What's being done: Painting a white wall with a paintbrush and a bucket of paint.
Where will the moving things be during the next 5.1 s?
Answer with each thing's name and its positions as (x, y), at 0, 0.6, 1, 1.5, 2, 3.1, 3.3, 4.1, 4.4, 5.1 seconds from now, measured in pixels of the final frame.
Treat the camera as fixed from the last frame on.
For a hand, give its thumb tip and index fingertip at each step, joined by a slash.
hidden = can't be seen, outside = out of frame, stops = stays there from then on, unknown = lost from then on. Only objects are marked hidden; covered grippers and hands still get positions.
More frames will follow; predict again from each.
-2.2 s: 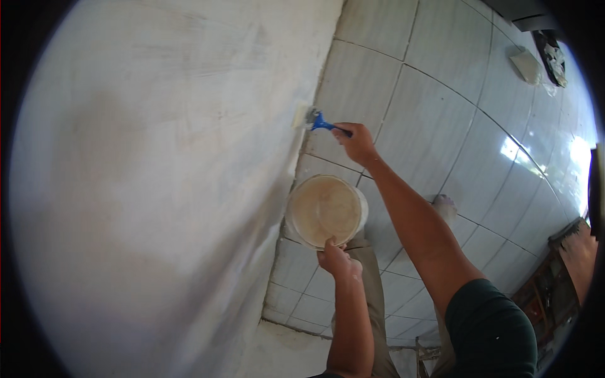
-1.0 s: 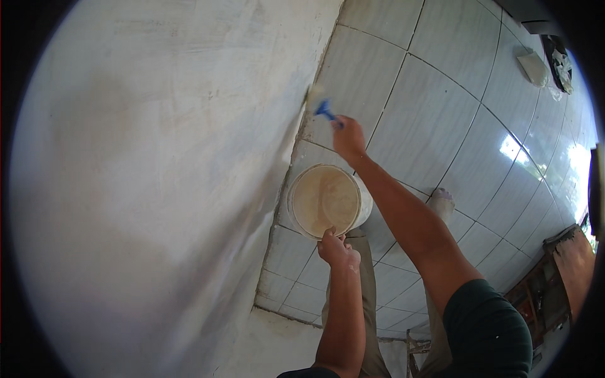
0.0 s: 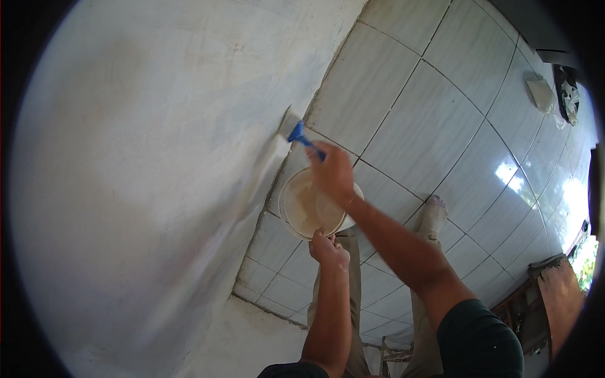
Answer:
blue-handled paintbrush: (298, 133) (297, 134) (296, 133) (333, 113) (361, 173) (330, 195) (326, 188) (273, 173) (330, 122) (306, 130)
white paint bucket: (319, 202) (321, 199) (316, 203) (314, 198) (333, 184) (346, 193) (316, 209) (305, 210) (311, 204) (311, 200)
left hand: (320, 228)/(319, 229) (323, 224)/(320, 224) (328, 224)/(327, 222) (318, 225)/(316, 225) (326, 214)/(322, 207) (329, 222)/(328, 217) (314, 230)/(312, 229) (313, 232)/(310, 233) (311, 230)/(308, 232) (313, 227)/(308, 227)
right hand: (313, 150)/(318, 146) (313, 141)/(317, 140) (312, 149)/(317, 149) (328, 128)/(336, 130) (386, 183)/(393, 183) (344, 198)/(341, 196) (348, 201)/(342, 194) (297, 189)/(291, 174) (333, 135)/(336, 129) (319, 139)/(316, 136)

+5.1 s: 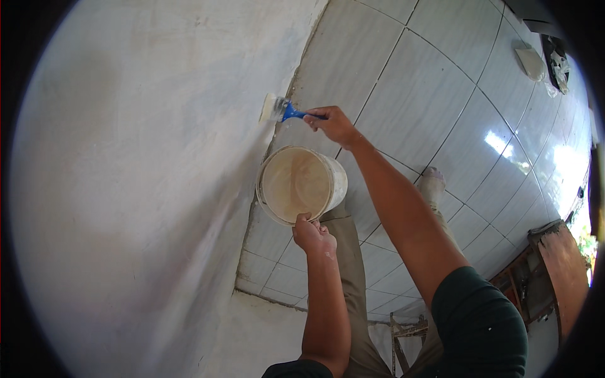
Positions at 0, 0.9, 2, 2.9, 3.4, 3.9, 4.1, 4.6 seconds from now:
blue-handled paintbrush: (288, 112) (293, 105) (361, 165) (295, 152) (211, 240) (315, 98) (235, 131) (266, 77)
white paint bucket: (302, 185) (302, 179) (340, 168) (283, 200) (261, 219) (278, 210) (261, 216) (273, 202)
left hand: (307, 213)/(302, 214) (306, 209)/(301, 210) (328, 199)/(328, 208) (280, 233)/(274, 222) (253, 250)/(249, 237) (267, 241)/(262, 229) (253, 242)/(248, 231) (262, 237)/(254, 222)
right hand: (303, 119)/(300, 117) (306, 115)/(306, 113) (378, 171)/(379, 170) (330, 172)/(324, 160) (253, 244)/(246, 220) (313, 117)/(313, 117) (257, 163)/(257, 162) (291, 90)/(288, 88)

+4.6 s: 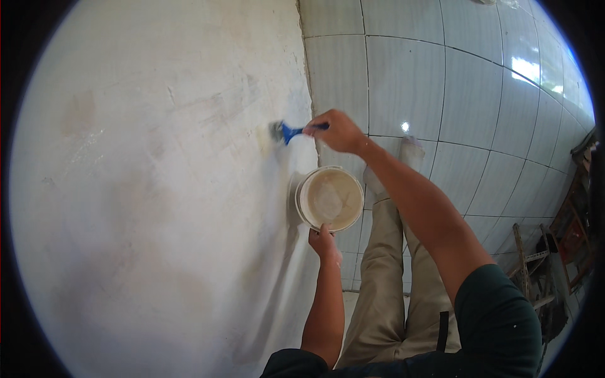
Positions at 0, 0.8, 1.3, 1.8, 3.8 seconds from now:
blue-handled paintbrush: (288, 132) (413, 142) (402, 114) (366, 133) (207, 226)
white paint bucket: (329, 199) (364, 161) (404, 137) (383, 123) (331, 165)
left hand: (328, 225)/(320, 217) (345, 189)/(341, 180) (385, 165)/(378, 174) (355, 156)/(354, 152) (321, 200)/(324, 201)
right hand: (304, 135)/(303, 132) (430, 160)/(429, 150) (421, 136)/(415, 125) (373, 133)/(376, 137) (255, 232)/(249, 219)

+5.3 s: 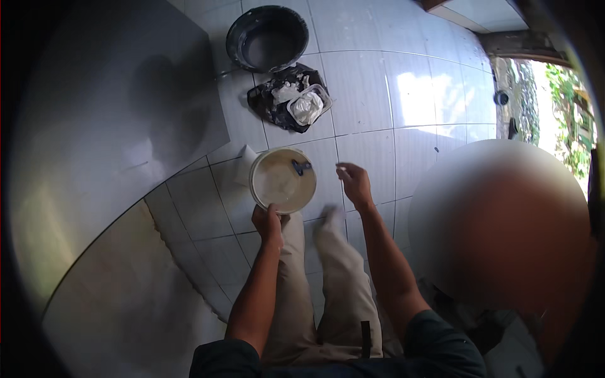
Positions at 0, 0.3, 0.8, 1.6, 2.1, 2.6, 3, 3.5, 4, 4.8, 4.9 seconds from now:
blue-handled paintbrush: (301, 167) (286, 148) (277, 150) (263, 153) stops
white paint bucket: (283, 180) (273, 160) (275, 148) (276, 155) stops
plastic pouch of white paint: (306, 106) (306, 106) (294, 113) (314, 155) (304, 184) (306, 184) (308, 181) (303, 180) (301, 179) stops
left hand: (274, 209)/(272, 204) (269, 187)/(265, 186) (279, 176)/(272, 174) (304, 187)/(292, 192) (317, 187)/(315, 184) (318, 188)/(319, 196) (323, 188)/(327, 194) (319, 191)/(311, 184) (305, 180)/(298, 178) (305, 183)/(303, 183) (305, 183)/(303, 182)
right hand: (335, 174)/(334, 169) (318, 140)/(317, 133) (300, 121)/(300, 117) (333, 146)/(334, 150) (302, 177)/(307, 180) (304, 179)/(306, 186) (306, 178)/(311, 178) (308, 176)/(309, 175) (308, 177)/(309, 181) (302, 173)/(311, 181) (301, 173)/(311, 181)

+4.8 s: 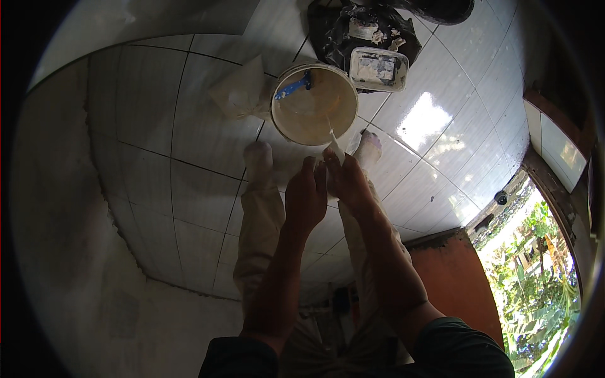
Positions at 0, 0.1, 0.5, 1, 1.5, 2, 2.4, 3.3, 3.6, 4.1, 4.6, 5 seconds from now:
left hand: (323, 168)/(318, 162) (325, 168)/(318, 160) (324, 168)/(317, 163) (322, 172)/(314, 164) (322, 170)/(315, 167) (322, 170)/(316, 168) (322, 170)/(316, 169) (308, 156)/(307, 158) (324, 159)/(325, 157) (330, 169)/(330, 157) (314, 162)/(319, 147) (323, 167)/(327, 160)
right hand: (327, 151)/(325, 163) (327, 150)/(327, 165) (327, 153)/(325, 163) (323, 158)/(323, 160) (325, 153)/(322, 171) (324, 153)/(322, 168) (321, 156)/(322, 162) (329, 149)/(317, 161) (326, 151)/(316, 160) (333, 149)/(316, 152) (322, 155)/(318, 161) (326, 152)/(318, 152)

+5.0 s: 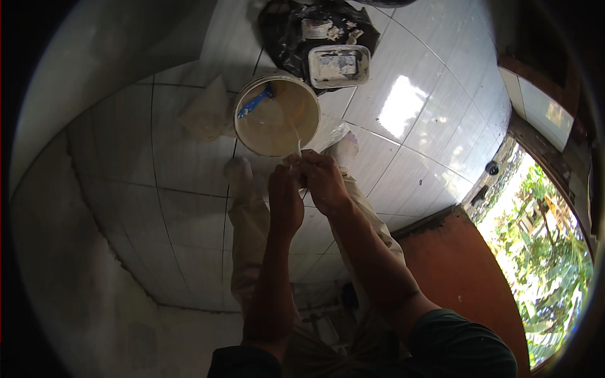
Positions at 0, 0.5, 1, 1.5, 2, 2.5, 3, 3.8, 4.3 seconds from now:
left hand: (298, 175)/(301, 167) (295, 176)/(300, 170) (286, 172)/(295, 171) (299, 168)/(304, 171) (306, 167)/(294, 163) (315, 175)/(304, 174) (305, 177)/(299, 178) (301, 178)/(302, 174) (301, 167)/(296, 174)
right hand: (297, 161)/(290, 162) (296, 159)/(289, 165) (286, 166)/(283, 173) (297, 154)/(292, 156) (301, 151)/(299, 147) (305, 159)/(300, 154) (293, 166)/(295, 162) (289, 168)/(289, 168) (294, 152)/(297, 165)

